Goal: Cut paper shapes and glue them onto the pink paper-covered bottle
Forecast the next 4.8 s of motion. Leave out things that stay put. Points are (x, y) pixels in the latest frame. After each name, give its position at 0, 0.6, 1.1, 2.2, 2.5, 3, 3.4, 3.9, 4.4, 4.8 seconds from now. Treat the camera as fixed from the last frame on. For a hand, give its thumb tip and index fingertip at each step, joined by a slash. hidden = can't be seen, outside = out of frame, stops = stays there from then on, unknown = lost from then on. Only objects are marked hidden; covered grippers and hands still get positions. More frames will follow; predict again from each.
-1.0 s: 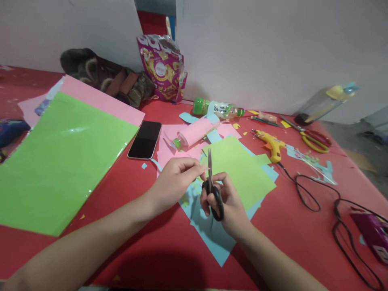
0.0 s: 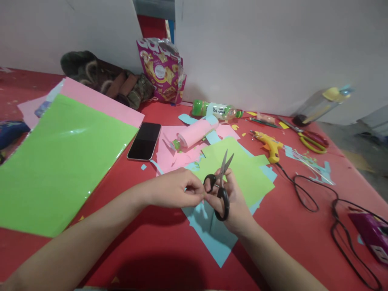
black-handled scissors: (219, 181) (223, 181) (223, 181) (206, 189) (206, 189) (205, 190) (205, 190) stops
small pink paper cutout: (204, 193) (204, 187) (206, 188) (198, 165) (199, 168) (199, 169) (199, 169) (198, 169) (195, 169) (193, 168)
left hand: (196, 199)/(186, 201) (200, 182)/(199, 194) (205, 188)/(201, 197) (196, 164)/(192, 174) (197, 166)/(191, 177) (196, 168)/(192, 178) (197, 169)/(191, 179) (195, 168)/(189, 179) (193, 167)/(185, 178) (191, 168)/(183, 178)
right hand: (202, 197)/(219, 178) (206, 188)/(221, 175) (205, 189)/(223, 176) (204, 204)/(206, 187) (205, 206)/(205, 187) (205, 205)/(205, 187) (204, 205)/(205, 188) (203, 206)/(205, 190) (199, 204)/(203, 190) (199, 205)/(203, 191)

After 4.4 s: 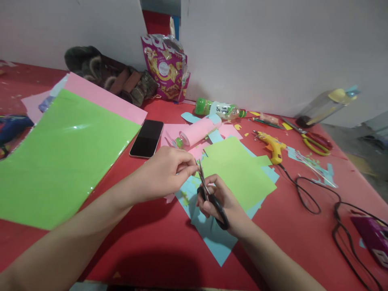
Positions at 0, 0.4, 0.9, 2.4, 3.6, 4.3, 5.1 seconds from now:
black-handled scissors: (206, 189) (205, 189) (205, 189) (225, 180) (228, 181) (213, 184) (208, 191)
small pink paper cutout: (198, 167) (197, 167) (196, 164) (205, 190) (209, 188) (199, 164) (201, 173)
left hand: (196, 166)/(188, 176) (194, 166)/(186, 176) (195, 165)/(186, 174) (201, 191)/(196, 198) (206, 187)/(202, 196) (199, 164)/(191, 173) (198, 172)/(193, 181)
right hand: (202, 203)/(206, 189) (202, 204)/(205, 190) (206, 202)/(205, 186) (207, 188)/(225, 175) (211, 186)/(230, 175) (212, 196)/(212, 181) (210, 207)/(206, 188)

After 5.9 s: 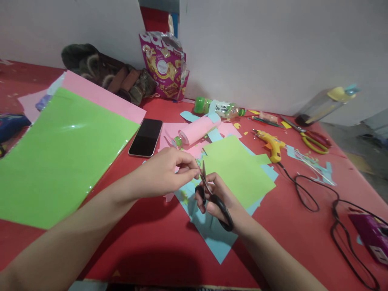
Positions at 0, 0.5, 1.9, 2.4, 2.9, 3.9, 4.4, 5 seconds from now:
small pink paper cutout: (201, 171) (199, 171) (199, 171) (204, 170) (207, 171) (209, 172) stops
left hand: (197, 171)/(193, 180) (196, 172)/(191, 181) (198, 172)/(188, 182) (203, 171)/(196, 182) (206, 171)/(200, 184) (210, 172)/(206, 189) (209, 175)/(206, 190) (212, 173)/(208, 191)
right hand: (208, 207)/(206, 188) (208, 208)/(206, 189) (207, 208)/(206, 189) (212, 202)/(208, 188) (209, 201)/(211, 187) (215, 205)/(211, 189) (212, 204)/(211, 190) (219, 205)/(211, 189)

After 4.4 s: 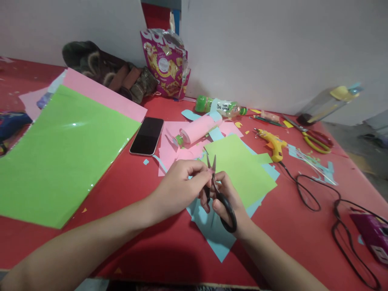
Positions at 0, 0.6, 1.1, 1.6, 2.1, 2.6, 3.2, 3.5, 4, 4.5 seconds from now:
black-handled scissors: (214, 186) (216, 187) (216, 187) (217, 188) (217, 188) (217, 188) (217, 188) (216, 188) (215, 187) (226, 179)
right hand: (215, 203)/(213, 188) (222, 203)/(213, 188) (222, 204)/(213, 190) (218, 205)/(213, 192) (216, 204)/(212, 193) (217, 204)/(212, 191) (216, 204)/(212, 193) (215, 203)/(211, 192) (212, 203)/(211, 191) (225, 186)/(221, 178)

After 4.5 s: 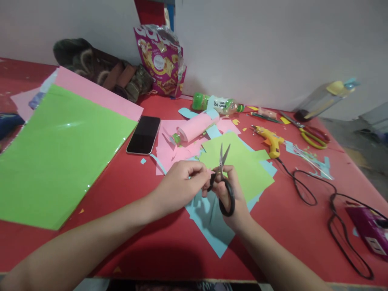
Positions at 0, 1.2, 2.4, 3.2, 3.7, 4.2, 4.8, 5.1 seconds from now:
black-handled scissors: (222, 176) (219, 174) (218, 174) (215, 177) (220, 173) (226, 169) (222, 170) (220, 171)
small pink paper cutout: (211, 172) (205, 182) (197, 179) (199, 184) (210, 191) stops
left hand: (209, 173)/(203, 191) (205, 182)/(197, 191) (192, 178)/(193, 187) (192, 178)/(193, 186) (180, 190)/(178, 199) (189, 178)/(189, 179) (194, 171)/(193, 168) (194, 171)/(193, 169)
right hand: (221, 183)/(218, 175) (203, 181)/(221, 166) (202, 182)/(220, 166) (201, 186)/(218, 168) (205, 182)/(223, 165) (210, 176)/(230, 162) (208, 177)/(226, 163) (207, 178)/(224, 163)

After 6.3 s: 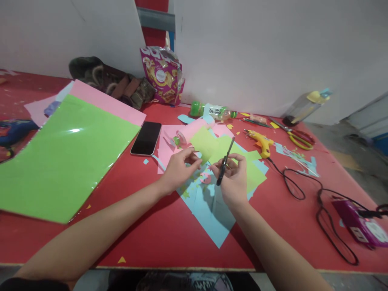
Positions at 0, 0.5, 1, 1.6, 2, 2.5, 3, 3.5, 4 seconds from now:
small green paper sheet: (206, 144) (216, 150) (216, 149) (215, 150) (212, 151) (212, 151) (210, 148) stops
left hand: (201, 160)/(201, 157) (210, 168)/(209, 168) (209, 172)/(212, 166) (210, 170)/(210, 170) (211, 171)/(211, 171) (210, 171)/(211, 171) (211, 166)/(205, 162) (211, 168)/(207, 166) (208, 163)/(206, 166)

